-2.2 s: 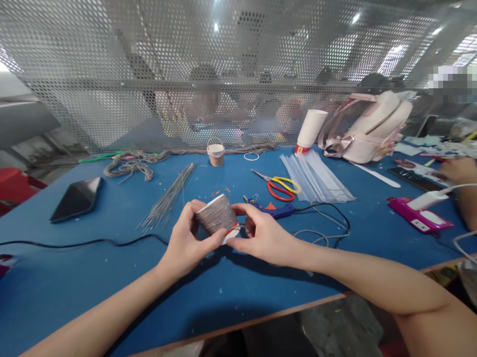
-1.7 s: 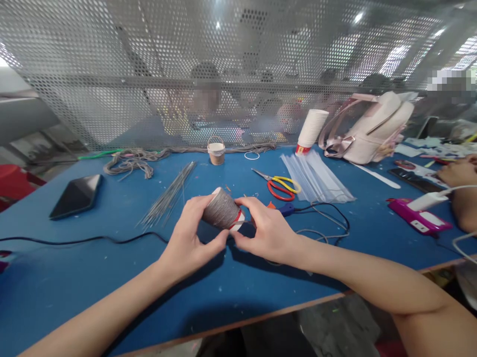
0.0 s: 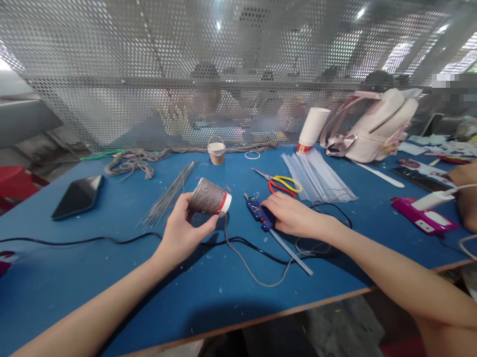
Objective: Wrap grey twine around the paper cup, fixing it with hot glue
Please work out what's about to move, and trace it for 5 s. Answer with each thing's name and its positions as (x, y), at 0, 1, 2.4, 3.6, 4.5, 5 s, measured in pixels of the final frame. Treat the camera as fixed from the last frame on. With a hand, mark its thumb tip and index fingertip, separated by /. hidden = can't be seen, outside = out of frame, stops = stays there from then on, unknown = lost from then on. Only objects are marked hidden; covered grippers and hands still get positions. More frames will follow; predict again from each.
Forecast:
twine-wrapped paper cup: (210, 198) (216, 203) (217, 205) stops
blue hot glue gun: (260, 214) (261, 231) (262, 234) (265, 232) (272, 222) (273, 219)
left hand: (217, 215)/(205, 202) (222, 217)/(213, 205) (223, 217)/(215, 207) (222, 220)/(214, 208) stops
right hand: (277, 216)/(264, 213) (254, 241)/(268, 245) (259, 245)/(266, 248) (261, 242)/(272, 247) (264, 236)/(278, 241) (264, 234)/(282, 240)

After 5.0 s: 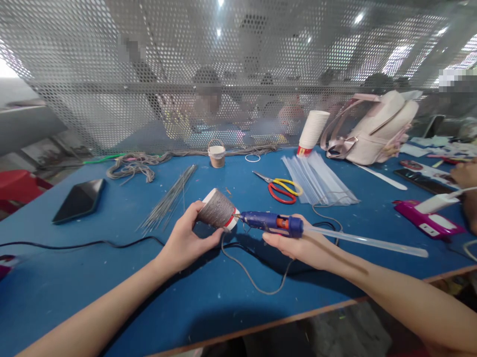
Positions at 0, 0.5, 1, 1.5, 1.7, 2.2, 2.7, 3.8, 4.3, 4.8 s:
twine-wrapped paper cup: (218, 210) (219, 209) (218, 208) (218, 208) (217, 209) (207, 200) (206, 199) (213, 212) stops
blue hot glue gun: (271, 223) (262, 240) (264, 238) (263, 239) (270, 230) (264, 219) (289, 215) stops
grey twine strand: (251, 280) (251, 280) (251, 280) (251, 280) (251, 280) (251, 280) (240, 274) (262, 264) stops
left hand: (220, 227)/(214, 212) (222, 226)/(215, 212) (222, 225)/(214, 212) (222, 224)/(214, 211) (221, 224)/(212, 210) (211, 215)/(202, 202) (208, 216)/(198, 204) (221, 223)/(213, 211) (221, 224)/(213, 213) (216, 223)/(213, 215)
right hand: (263, 238)/(282, 244) (256, 252)/(271, 255) (259, 250)/(274, 254) (259, 249)/(273, 253) (264, 238)/(280, 244) (285, 222)/(271, 218) (211, 239)/(217, 225) (231, 215)/(231, 223) (231, 216)/(232, 221) (232, 216)/(234, 220)

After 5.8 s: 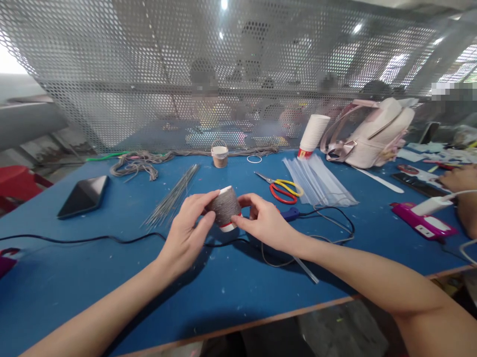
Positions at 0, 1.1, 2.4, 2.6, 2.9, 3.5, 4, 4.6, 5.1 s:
twine-wrapped paper cup: (224, 207) (210, 197) (218, 200) stops
blue hot glue gun: (291, 213) (291, 213) (265, 229) (263, 232) (262, 231) (262, 235) (264, 233) (266, 230) (271, 218)
grey twine strand: (267, 261) (248, 256) (251, 268) stops
left hand: (213, 211)/(220, 196) (213, 209)/(197, 199) (220, 215)/(206, 205) (220, 215)/(207, 206) (220, 215)/(207, 205) (220, 216)/(209, 207) stops
right hand: (230, 220)/(233, 206) (246, 356)/(237, 338) (260, 239)/(272, 244) (259, 242)/(274, 247) (259, 243)/(272, 246) (259, 245)/(272, 248) (261, 244)/(272, 248) (262, 239)/(277, 245) (264, 229)/(277, 235)

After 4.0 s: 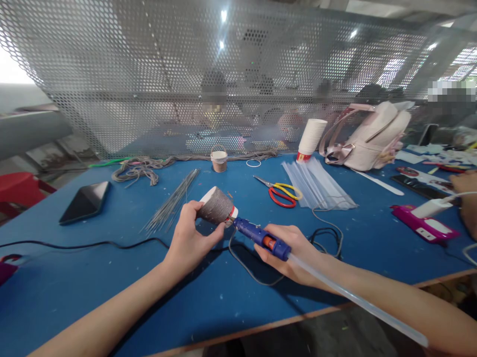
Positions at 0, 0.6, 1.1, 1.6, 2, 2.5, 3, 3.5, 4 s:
blue hot glue gun: (262, 238) (264, 235) (269, 222) (271, 223) (266, 233) (272, 223) (272, 225) (267, 224) (288, 221)
left hand: (220, 221)/(207, 211) (220, 222)/(208, 211) (219, 224)/(207, 210) (219, 224)/(207, 211) (220, 223)/(208, 211) (219, 225)/(210, 212) (219, 226)/(209, 212) (211, 219)/(197, 204) (213, 222)/(199, 209)
right hand: (259, 249)/(271, 253) (260, 244)/(275, 250) (263, 233)/(276, 240) (263, 235)/(280, 242) (260, 244)/(277, 250) (264, 235)/(282, 242) (264, 237)/(281, 243) (278, 228)/(270, 225) (240, 235)/(235, 217)

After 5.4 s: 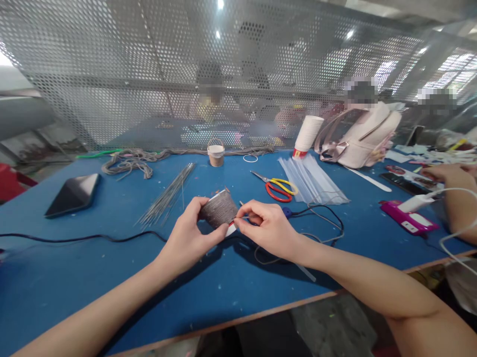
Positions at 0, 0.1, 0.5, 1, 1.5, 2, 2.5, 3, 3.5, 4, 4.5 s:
twine-wrapped paper cup: (221, 211) (221, 211) (220, 213) (220, 214) (220, 214) (220, 215) (222, 213) (230, 206) (220, 205) (225, 210) (223, 208)
grey twine strand: (259, 261) (259, 261) (259, 260) (258, 261) (258, 260) (259, 260) (262, 260) (262, 260) (262, 260) (243, 220) (235, 227)
left hand: (225, 223)/(216, 211) (225, 223)/(215, 211) (225, 223)/(211, 214) (225, 223)/(211, 215) (225, 225)/(210, 217) (223, 225)/(210, 214) (217, 220)/(209, 216) (223, 224)/(224, 197) (223, 220)/(213, 202) (224, 218)/(222, 205) (228, 223)/(218, 205)
right hand: (236, 222)/(239, 224) (237, 221)/(239, 224) (235, 224)/(241, 227) (236, 225)/(242, 227) (236, 224)/(243, 226) (238, 223)/(244, 225) (227, 238)/(233, 201) (234, 228)/(237, 194) (231, 230)/(234, 199) (240, 219)/(238, 224) (236, 224)/(238, 229)

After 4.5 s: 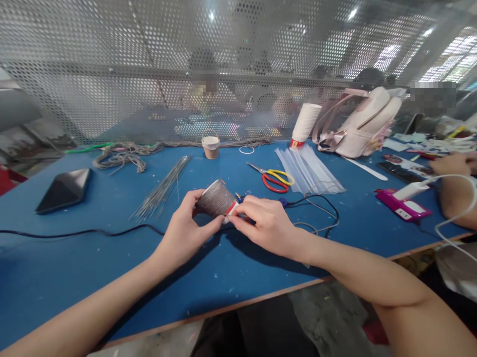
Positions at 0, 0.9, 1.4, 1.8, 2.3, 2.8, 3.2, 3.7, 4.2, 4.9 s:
twine-wrapped paper cup: (218, 200) (201, 188) stops
blue hot glue gun: (283, 202) (255, 201) (243, 197) (241, 205) (239, 207) (242, 206) (246, 202) (246, 204) (249, 200) (254, 196)
grey twine strand: (229, 219) (225, 285) stops
left hand: (222, 215)/(212, 198) (209, 200)/(193, 190) (207, 200)/(194, 191) (208, 200)/(194, 190) (210, 201)/(196, 191) (211, 201)/(198, 191) (211, 201)/(200, 192) (210, 203)/(201, 192) (210, 204)/(200, 191) (208, 203)/(197, 189)
right hand: (230, 216)/(233, 220) (271, 204)/(259, 199) (236, 207)/(245, 215) (235, 213)/(246, 219) (235, 215)/(248, 221) (237, 213)/(248, 220) (239, 211)/(252, 218) (239, 214)/(255, 222) (241, 211)/(255, 218) (246, 204)/(260, 212)

